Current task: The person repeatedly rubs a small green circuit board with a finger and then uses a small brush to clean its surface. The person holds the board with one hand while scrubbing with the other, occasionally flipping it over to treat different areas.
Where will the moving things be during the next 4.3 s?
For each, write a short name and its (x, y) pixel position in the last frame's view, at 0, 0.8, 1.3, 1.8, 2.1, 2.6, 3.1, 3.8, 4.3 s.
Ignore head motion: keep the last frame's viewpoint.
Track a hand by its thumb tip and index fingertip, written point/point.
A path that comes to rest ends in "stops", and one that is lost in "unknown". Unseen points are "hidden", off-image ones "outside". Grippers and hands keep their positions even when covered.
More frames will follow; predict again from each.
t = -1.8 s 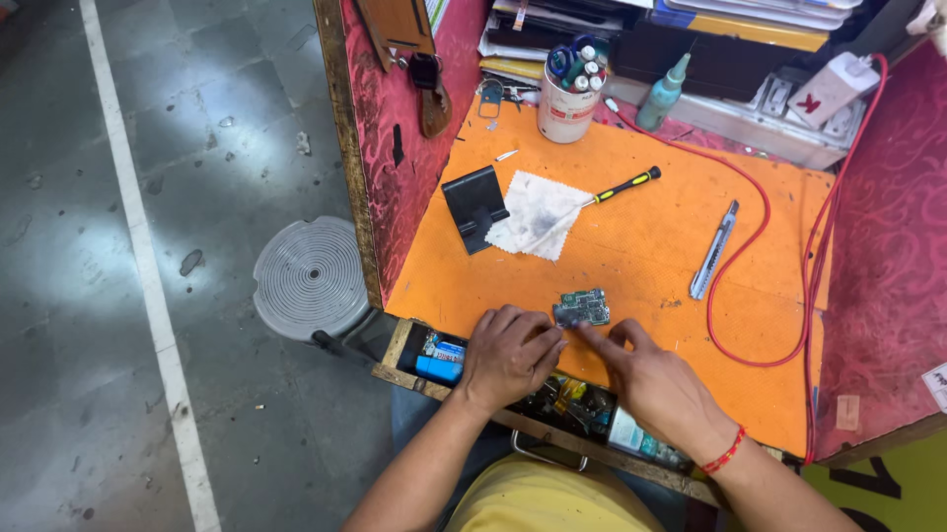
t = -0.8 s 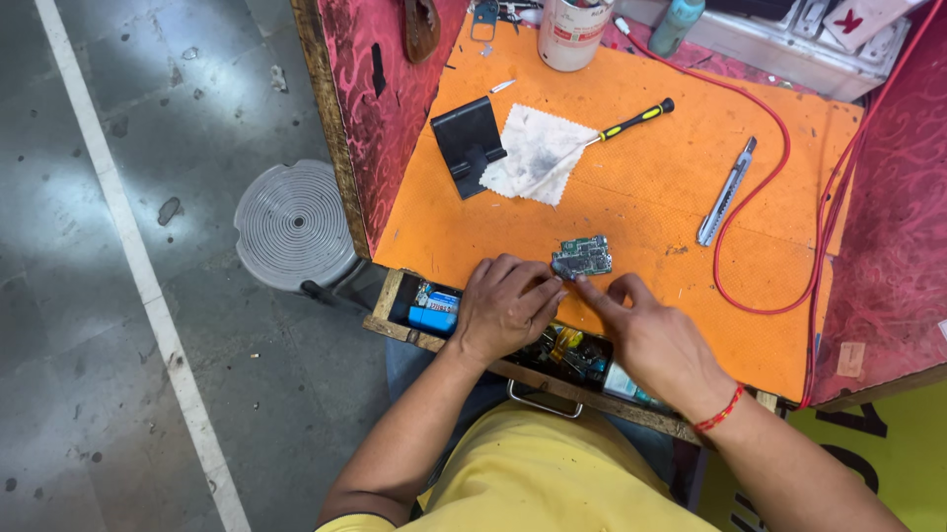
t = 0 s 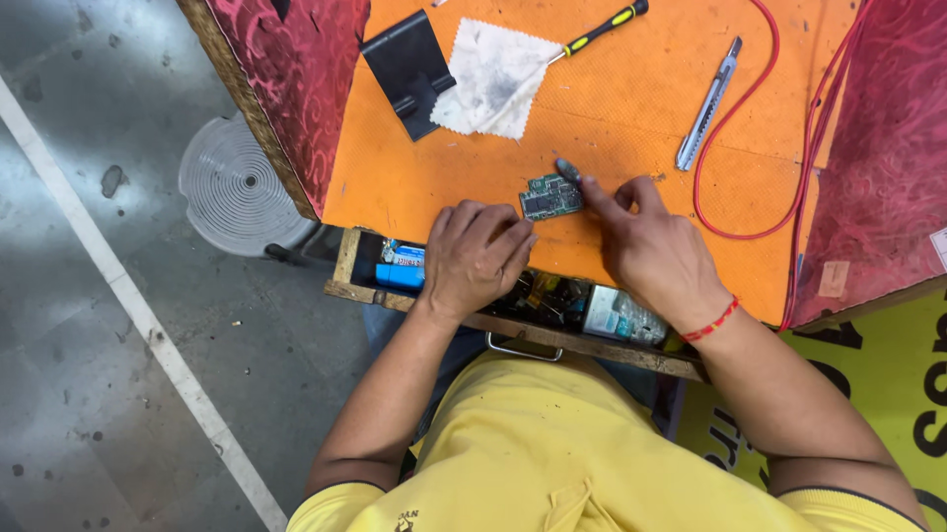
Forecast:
small grey cleaning brush: (571, 174) (537, 214) (528, 202) (559, 173) (552, 202) (536, 217) (544, 216) (539, 209) (550, 197)
left hand: (532, 238)/(527, 229) (526, 236)/(524, 224) (525, 236)/(523, 227) (523, 238)/(519, 228) (521, 229)/(504, 188) (525, 225)/(510, 201) (529, 235)/(516, 207) (529, 242)/(524, 227) (529, 243)/(524, 231)
right hand: (608, 237)/(585, 187) (590, 255)/(548, 211) (581, 240)/(545, 203) (598, 226)/(573, 183) (598, 259)/(565, 205) (588, 267)/(549, 214) (593, 266)/(561, 219) (592, 259)/(553, 208) (602, 257)/(565, 205)

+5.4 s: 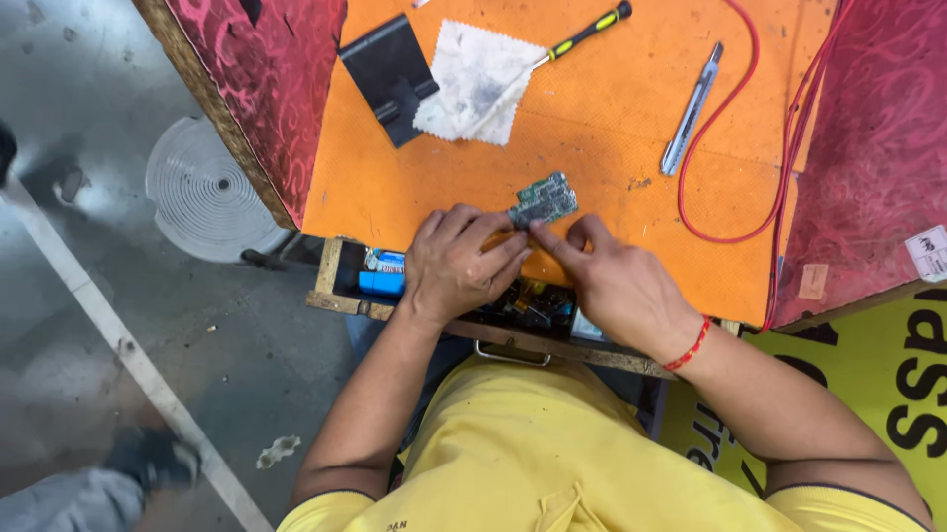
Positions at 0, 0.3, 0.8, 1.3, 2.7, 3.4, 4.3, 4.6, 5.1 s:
small grey cleaning brush: (522, 220) (542, 208) (555, 188) (552, 212) (536, 231) (541, 219) (539, 233) stops
left hand: (520, 248)/(520, 239) (532, 241)/(502, 196) (522, 241)/(504, 212) (518, 244)/(504, 211) (532, 260)/(525, 248) (534, 261)/(525, 254) stops
right hand: (577, 261)/(532, 212) (588, 263)/(555, 213) (597, 249)/(567, 198) (605, 261)/(566, 216) (593, 278)/(546, 229) (586, 279)/(555, 221) (597, 275)/(561, 225) (600, 275)/(549, 230) (592, 280)/(550, 236)

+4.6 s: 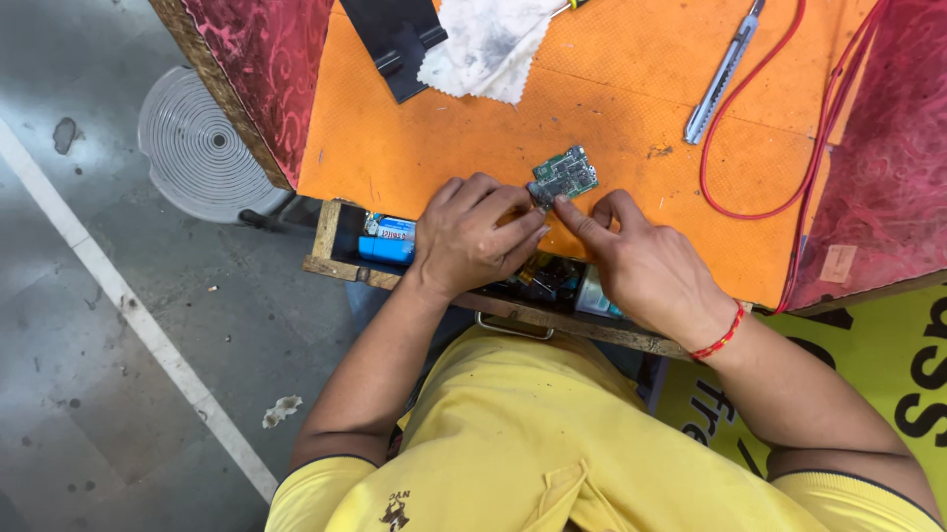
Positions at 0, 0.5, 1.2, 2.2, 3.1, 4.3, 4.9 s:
small grey cleaning brush: (545, 194) (544, 197) (542, 197) (541, 199) (571, 165) (584, 155) (560, 173)
left hand: (537, 227)/(534, 219) (538, 229)/(534, 219) (536, 226)/(533, 218) (540, 229)/(531, 221) (542, 208)/(519, 180) (535, 209)/(520, 181) (541, 216)/(521, 184)
right hand: (610, 240)/(559, 190) (601, 245)/(560, 197) (604, 250)/(553, 195) (595, 251)/(549, 197) (615, 230)/(589, 175) (624, 223)/(602, 168) (611, 242)/(576, 185)

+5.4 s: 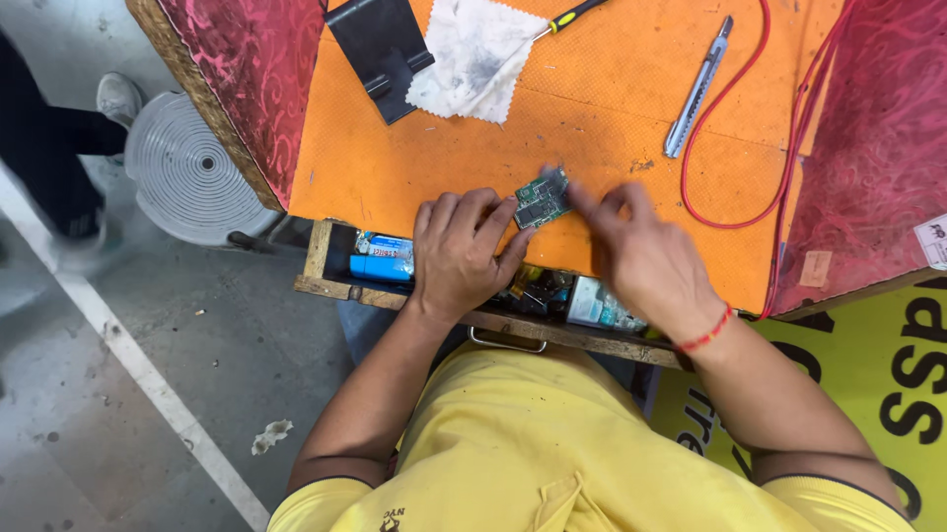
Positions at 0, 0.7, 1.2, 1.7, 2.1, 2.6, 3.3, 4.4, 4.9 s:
small grey cleaning brush: (556, 180) (547, 201) (546, 202) (551, 191) (535, 222) (538, 217) (538, 218) (562, 184) (561, 181)
right hand: (603, 244)/(574, 193) (594, 264)/(561, 207) (596, 260)/(562, 208) (599, 253)/(565, 199) (605, 272)/(549, 219) (594, 272)/(553, 219) (587, 275)/(553, 221) (602, 250)/(578, 198) (599, 245)/(575, 193)

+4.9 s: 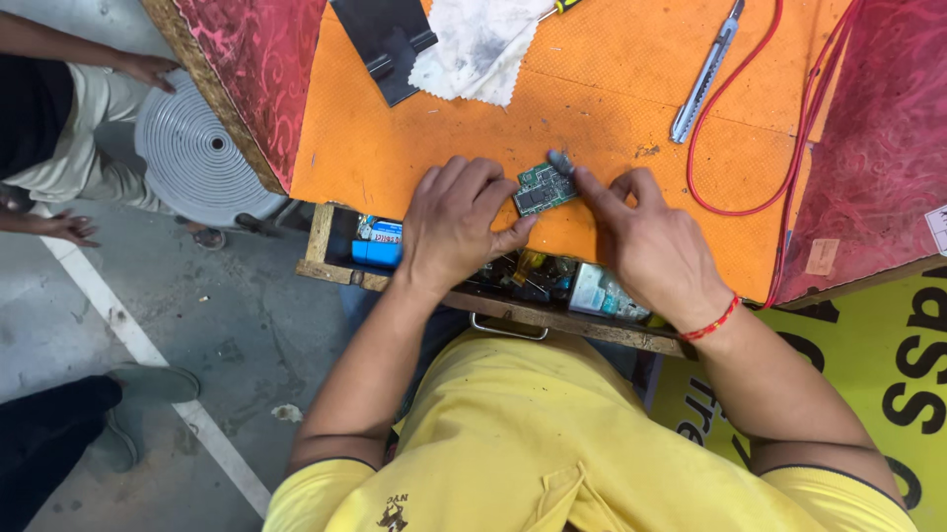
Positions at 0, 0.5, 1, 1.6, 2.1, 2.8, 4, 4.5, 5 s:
small grey cleaning brush: (564, 164) (533, 173) (522, 195) (566, 168) (559, 165) (550, 189) (563, 158) (559, 168) (556, 188)
left hand: (531, 220)/(510, 192) (525, 215)/(501, 184) (527, 221)/(502, 191) (521, 214)/(504, 187) (520, 227)/(510, 199) (526, 235)/(522, 226) (527, 236)/(523, 230) (535, 233)/(511, 193) (533, 214)/(508, 185)
right hand: (602, 230)/(578, 176) (587, 232)/(552, 182) (583, 242)/(534, 194) (610, 239)/(583, 183) (597, 237)/(575, 182) (592, 263)/(564, 200) (605, 230)/(581, 176) (597, 239)/(579, 184) (591, 264)/(567, 197)

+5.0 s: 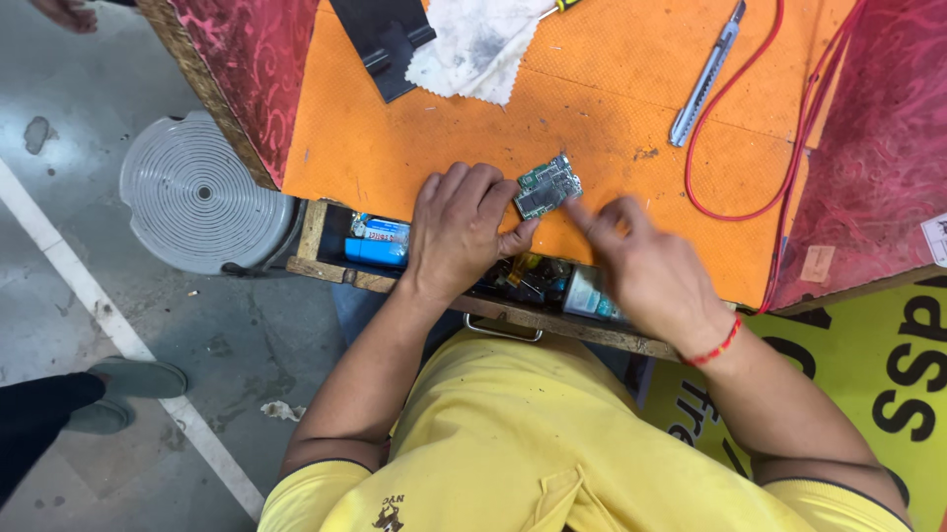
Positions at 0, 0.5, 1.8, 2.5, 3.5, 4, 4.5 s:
left hand: (535, 219)/(510, 190) (534, 219)/(509, 192) (527, 214)/(524, 179) (531, 210)/(530, 194) (531, 217)/(528, 212) (527, 214)/(515, 210) (528, 224)/(527, 181)
right hand: (591, 270)/(569, 203) (598, 259)/(569, 200) (602, 250)/(574, 198) (604, 253)/(570, 199) (601, 238)/(571, 192) (601, 233)/(568, 190) (603, 270)/(583, 211)

